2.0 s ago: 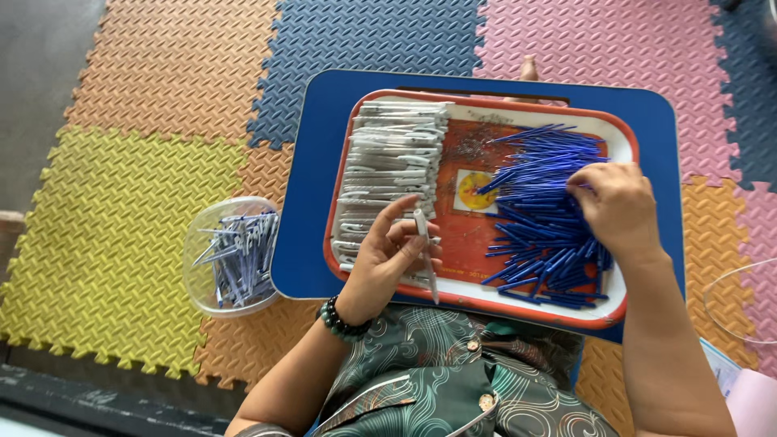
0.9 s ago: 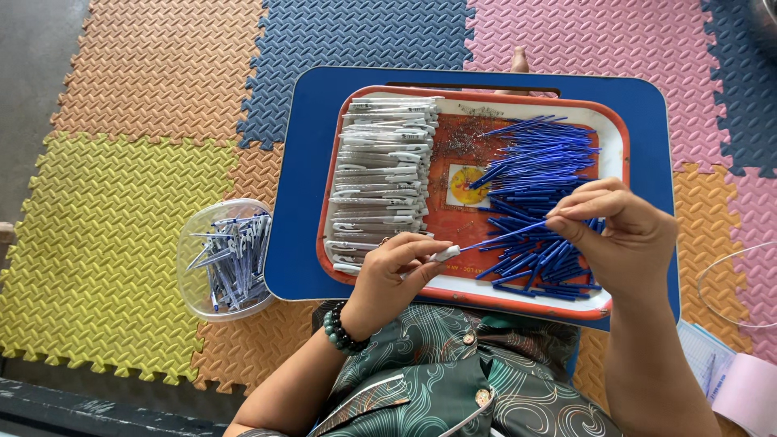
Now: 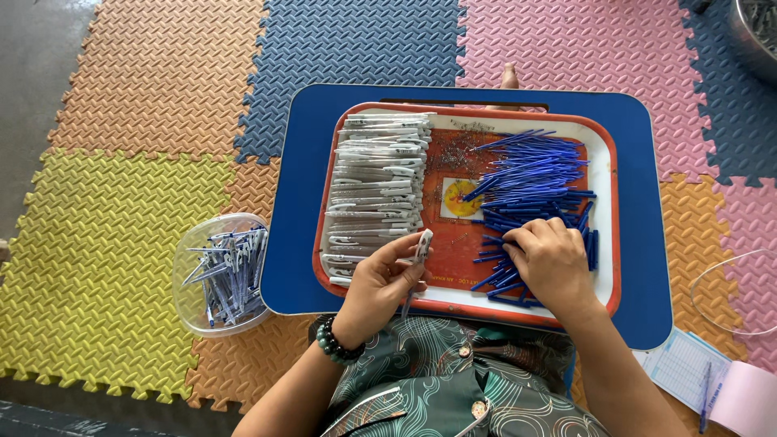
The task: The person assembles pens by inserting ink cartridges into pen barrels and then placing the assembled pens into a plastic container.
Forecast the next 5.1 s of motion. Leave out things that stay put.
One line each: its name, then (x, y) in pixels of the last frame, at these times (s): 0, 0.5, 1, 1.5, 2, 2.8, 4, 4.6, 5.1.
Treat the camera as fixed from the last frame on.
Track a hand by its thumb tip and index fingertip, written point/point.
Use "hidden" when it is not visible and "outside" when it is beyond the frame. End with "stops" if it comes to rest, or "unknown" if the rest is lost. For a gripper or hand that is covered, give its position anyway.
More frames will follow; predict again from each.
white and clear pen barrel: (419, 261) (431, 264) (439, 271) (436, 270) (435, 270) (437, 264) (442, 269) (236, 219) hidden
left hand: (419, 265)/(422, 233) (435, 273)/(440, 250) (433, 278)/(445, 260) (429, 279)/(441, 262) (427, 276)/(440, 260) (419, 275)/(426, 265) (425, 279)/(431, 266) (227, 239)/(231, 229) (334, 259)/(336, 252)
right hand: (509, 246)/(510, 240) (488, 251)/(480, 245) (485, 245)/(480, 242) (468, 256)/(474, 254) (479, 256)/(473, 251) (480, 249)/(476, 253) (480, 232)/(495, 281) (473, 240)/(473, 233) (467, 248)/(468, 244)

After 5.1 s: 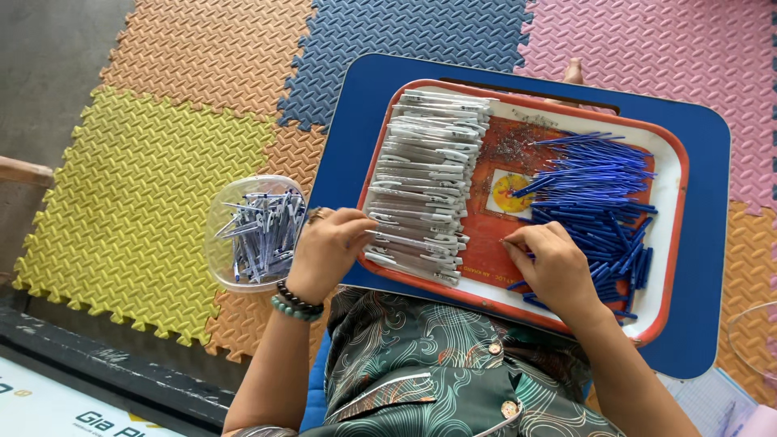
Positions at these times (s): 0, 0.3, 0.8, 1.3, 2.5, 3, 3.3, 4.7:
white and clear pen barrel: hidden (406, 243) (488, 265) (506, 277) (504, 259) (508, 264) (509, 266) (535, 264)
thin blue ink cartridge: hidden hidden hidden hidden (587, 242) (581, 250) (558, 249) hidden
left hand: (371, 236)/(375, 229) (370, 244)/(374, 236) (499, 278)/(503, 262) (513, 286)/(518, 272) (497, 275)/(508, 250) (500, 278)/(514, 255) (506, 280)/(519, 258) (517, 279)/(532, 258)
right hand: (508, 245)/(510, 241) (523, 245)/(520, 233) (523, 268)/(531, 259) (515, 277)/(521, 272) (650, 242)/(666, 236) (638, 245)/(663, 236) (563, 240)/(572, 233) (587, 243)/(599, 226)

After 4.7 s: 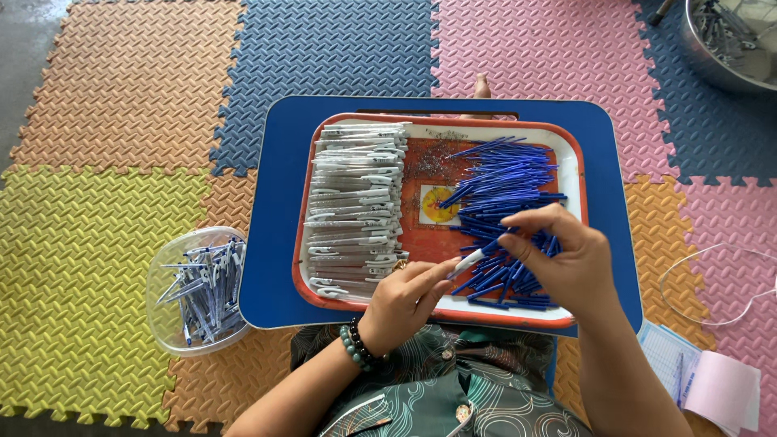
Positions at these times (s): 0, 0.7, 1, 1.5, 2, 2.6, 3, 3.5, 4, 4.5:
white and clear pen barrel: (463, 266) (450, 258) (442, 261) (440, 268) (283, 211) hidden hidden hidden hidden hidden
white and clear pen barrel: hidden hidden hidden hidden hidden hidden (369, 262) (421, 275) (426, 276) (407, 256)
short blue pen plunger: (495, 242) (487, 240) (474, 248) hidden hidden hidden hidden hidden hidden hidden
left hand: (450, 283)/(459, 261) (433, 271)/(443, 257) (421, 276)/(429, 264) (424, 281)/(429, 270) (275, 237)/(277, 223) (326, 266)/(336, 260) (352, 261)/(360, 257) (412, 285)/(419, 277) (415, 287)/(421, 281) (400, 274)/(408, 259)
right hand: (499, 239)/(505, 221) (496, 235)/(496, 231) (477, 246)/(472, 243) (472, 250)/(467, 249) (468, 217)/(468, 213) (448, 223)/(444, 216) (470, 237)/(469, 228) (449, 257)/(452, 250) (452, 269)/(440, 256) (524, 197)/(527, 194)

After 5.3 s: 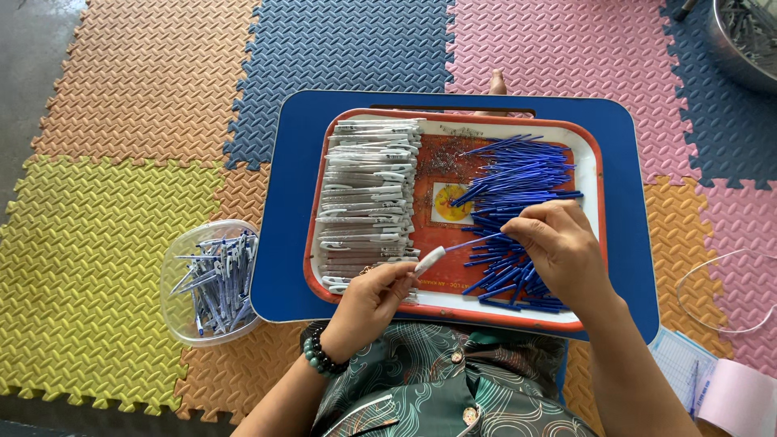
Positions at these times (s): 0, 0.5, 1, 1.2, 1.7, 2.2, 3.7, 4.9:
white and clear pen barrel: (422, 267) (427, 269) (416, 263) (419, 265) (425, 271) (431, 287) (346, 240) hidden
short blue pen plunger: hidden hidden hidden (495, 236) (466, 251) (471, 259) hidden hidden
left hand: (408, 281)/(419, 265) (416, 286)/(428, 269) (407, 281)/(414, 261) (409, 282)/(416, 262) (409, 285)/(423, 265) (417, 302)/(430, 281) (340, 265)/(350, 246) (338, 291)/(337, 287)
right hand: (511, 228)/(507, 225) (482, 232)/(478, 228) (505, 237)/(507, 234) (499, 242)/(498, 236) (488, 249)/(481, 244) (483, 254)/(485, 246) (476, 228)/(470, 211) (457, 239)/(452, 228)

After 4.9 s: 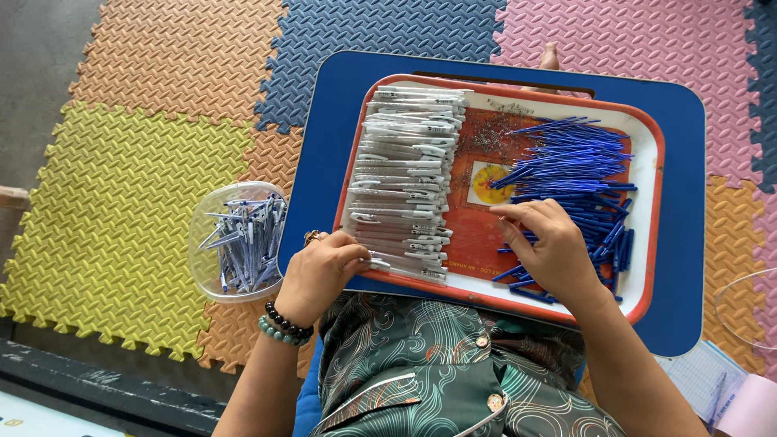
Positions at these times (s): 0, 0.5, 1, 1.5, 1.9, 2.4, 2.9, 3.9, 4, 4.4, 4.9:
white and clear pen barrel: (398, 266) (452, 238) (487, 257) (499, 252) (467, 229) (463, 239) (464, 248) (462, 242) (464, 246) (468, 260) (470, 257)
thin blue ink cartridge: hidden hidden hidden hidden hidden (555, 212) (533, 224) hidden hidden hidden hidden
left hand: (365, 264)/(365, 260) (411, 249)/(417, 224) (487, 267)/(503, 198) (499, 266)/(511, 217) (470, 244)/(472, 228) (454, 257)/(463, 239) (455, 262)/(466, 248) (458, 255)/(468, 231) (459, 257)/(470, 236) (463, 271)/(473, 247) (461, 272)/(475, 247)
right hand: (498, 223)/(493, 211) (499, 247)/(499, 232) (491, 257)/(492, 252) (510, 251)/(509, 249) (589, 193)/(595, 180) (602, 211)/(597, 208) (585, 215)/(581, 209) (510, 222)/(510, 216) (507, 229)/(505, 224) (510, 234)/(514, 211) (525, 216)/(515, 205)

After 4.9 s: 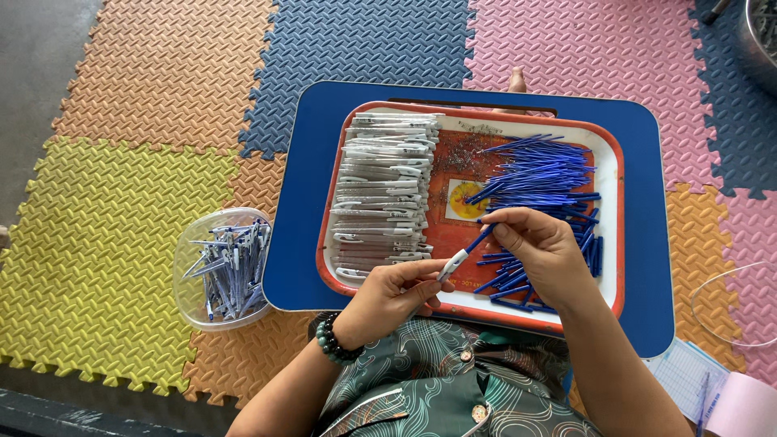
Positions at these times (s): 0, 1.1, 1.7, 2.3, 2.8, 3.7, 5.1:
white and clear pen barrel: (447, 271) (447, 271) (444, 275) (442, 270) (438, 269) (431, 268) hidden
short blue pen plunger: (481, 237) (483, 241) (480, 250) (478, 245) (471, 250) hidden hidden
left hand: (439, 285)/(451, 260) (435, 285)/(449, 262) (433, 289)/(446, 269) (432, 279)/(444, 260) (428, 279)/(440, 261) (411, 281)/(423, 275) (343, 282)/(344, 275)
right hand: (495, 228)/(485, 219) (494, 234)/(487, 225) (491, 242)/(486, 234) (495, 234)/(487, 233) (475, 249)/(469, 245) (464, 252)/(457, 248) (495, 241)/(495, 227)

